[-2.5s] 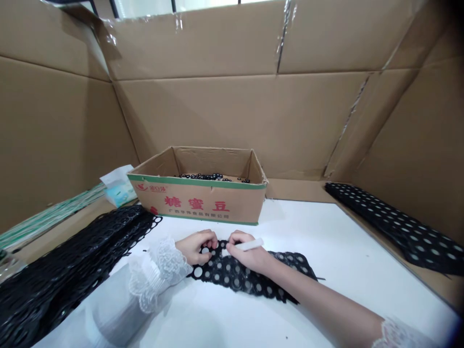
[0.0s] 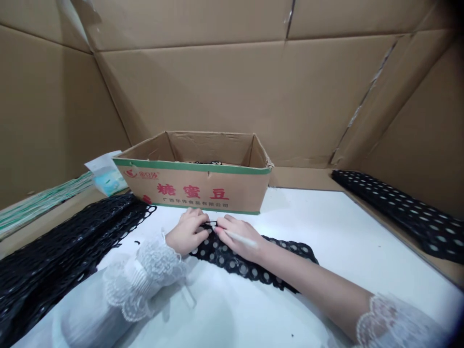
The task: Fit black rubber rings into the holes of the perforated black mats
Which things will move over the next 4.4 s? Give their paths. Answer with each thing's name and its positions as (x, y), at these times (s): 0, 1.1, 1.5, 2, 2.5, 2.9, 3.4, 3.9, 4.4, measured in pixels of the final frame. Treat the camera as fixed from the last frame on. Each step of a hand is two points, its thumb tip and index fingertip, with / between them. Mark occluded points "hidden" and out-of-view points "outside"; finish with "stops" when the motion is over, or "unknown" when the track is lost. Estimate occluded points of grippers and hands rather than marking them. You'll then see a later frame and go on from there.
perforated black mat: (248, 261) (256, 254) (250, 258) (249, 260) (251, 262) (260, 253) (254, 261) stops
flat white stick tool: (239, 238) (237, 233) (242, 225) (245, 222) (245, 223) (238, 236) (247, 224) stops
left hand: (208, 232)/(209, 231) (211, 234)/(211, 242) (213, 227)/(212, 232) (212, 225)/(215, 224) (211, 225)/(213, 227) (209, 231)/(208, 240) (210, 229)/(212, 231) (208, 232)/(210, 219) (207, 230)/(208, 217)
right hand: (218, 229)/(222, 235) (221, 226)/(225, 239) (225, 221)/(228, 236) (227, 218)/(228, 235) (228, 219)/(228, 235) (219, 229)/(224, 242) (229, 220)/(232, 236) (225, 222)/(233, 237) (224, 222)/(230, 230)

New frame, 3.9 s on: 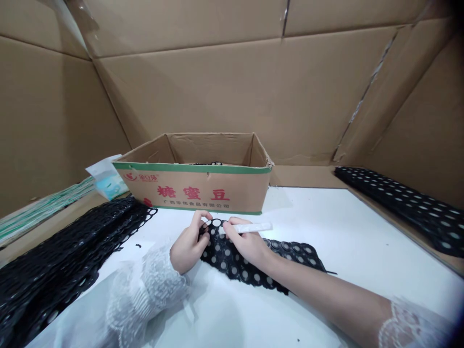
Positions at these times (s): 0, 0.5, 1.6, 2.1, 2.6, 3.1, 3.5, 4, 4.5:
perforated black mat: (254, 264) (254, 263) (255, 266) (248, 264) (251, 265) (255, 265) (258, 263) (261, 257) (260, 258)
flat white stick tool: (247, 228) (247, 225) (245, 232) (243, 231) (241, 232) (247, 226) (258, 226) (254, 235) (262, 241)
left hand: (208, 233)/(211, 219) (208, 231)/(209, 218) (211, 236)/(210, 236) (182, 211)/(183, 214) (157, 144)/(162, 146) (207, 219)/(206, 217) (226, 255)/(221, 236) (220, 238)/(219, 244) (221, 237)/(218, 251)
right hand: (226, 223)/(234, 237) (225, 222)/(231, 231) (224, 228)/(229, 235) (227, 233)/(232, 238) (226, 233)/(232, 239) (229, 226)/(236, 234) (237, 217)/(243, 229) (231, 222)/(235, 231) (236, 223)/(236, 223)

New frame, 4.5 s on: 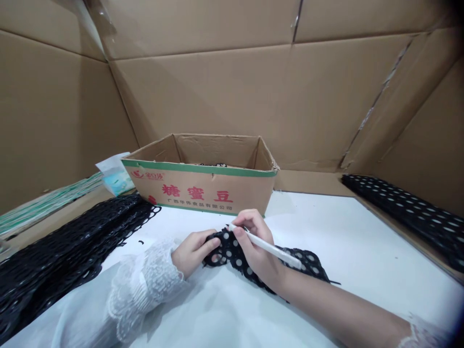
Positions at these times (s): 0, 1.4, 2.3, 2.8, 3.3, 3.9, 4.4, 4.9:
flat white stick tool: (264, 246) (266, 264) (262, 259) (258, 261) (264, 262) (263, 261) (261, 260) (266, 267)
right hand: (238, 226)/(238, 226) (231, 248)/(236, 247) (229, 246)/(236, 246) (226, 245)/(232, 245) (232, 245)/(238, 245) (229, 244)/(236, 245) (228, 245)/(234, 247) (232, 247)/(238, 248)

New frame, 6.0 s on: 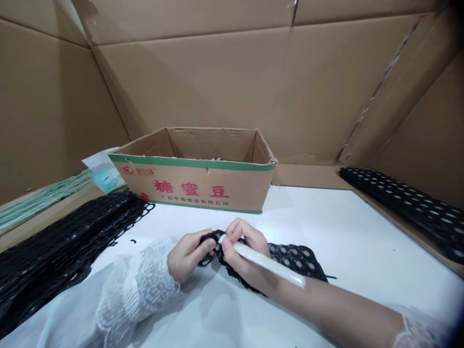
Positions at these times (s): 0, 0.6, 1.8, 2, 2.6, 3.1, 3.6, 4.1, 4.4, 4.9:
flat white stick tool: (262, 261) (256, 262) (252, 255) (253, 251) (242, 253) (240, 245) (233, 241) (238, 232) stops
left hand: (216, 239)/(211, 253) (215, 240)/(214, 252) (201, 222)/(201, 228) (201, 221)/(202, 224) (212, 245)/(218, 246) (199, 222)/(204, 222) (199, 225)/(197, 232) (199, 222)/(197, 229) stops
right hand: (226, 243)/(235, 247) (223, 243)/(230, 245) (222, 243)/(224, 240) (223, 240)/(228, 239) (220, 238)/(222, 239) (217, 238)/(218, 242) (225, 236)/(228, 239) (227, 232)/(231, 246) (231, 229)/(234, 245) (227, 232)/(228, 249)

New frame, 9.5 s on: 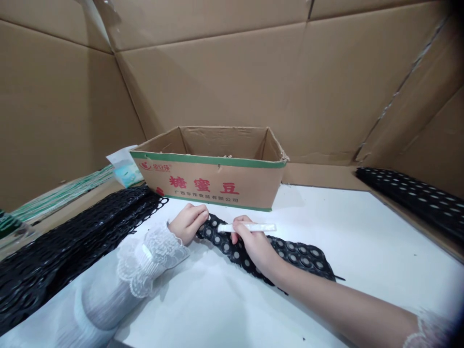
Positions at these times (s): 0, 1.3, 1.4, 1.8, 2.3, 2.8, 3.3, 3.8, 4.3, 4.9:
flat white stick tool: (247, 227) (252, 229) (251, 229) (243, 233) (251, 230) (236, 259) (223, 262) (232, 262) (228, 265) (233, 271)
right hand: (237, 224)/(238, 241) (240, 221)/(244, 239) (239, 221)/(243, 239) (230, 224)/(236, 240) (236, 221)/(241, 238) (224, 244)/(226, 248) (224, 246)/(221, 248) (221, 249)/(224, 250) (217, 250)/(222, 251) (218, 252)/(223, 254)

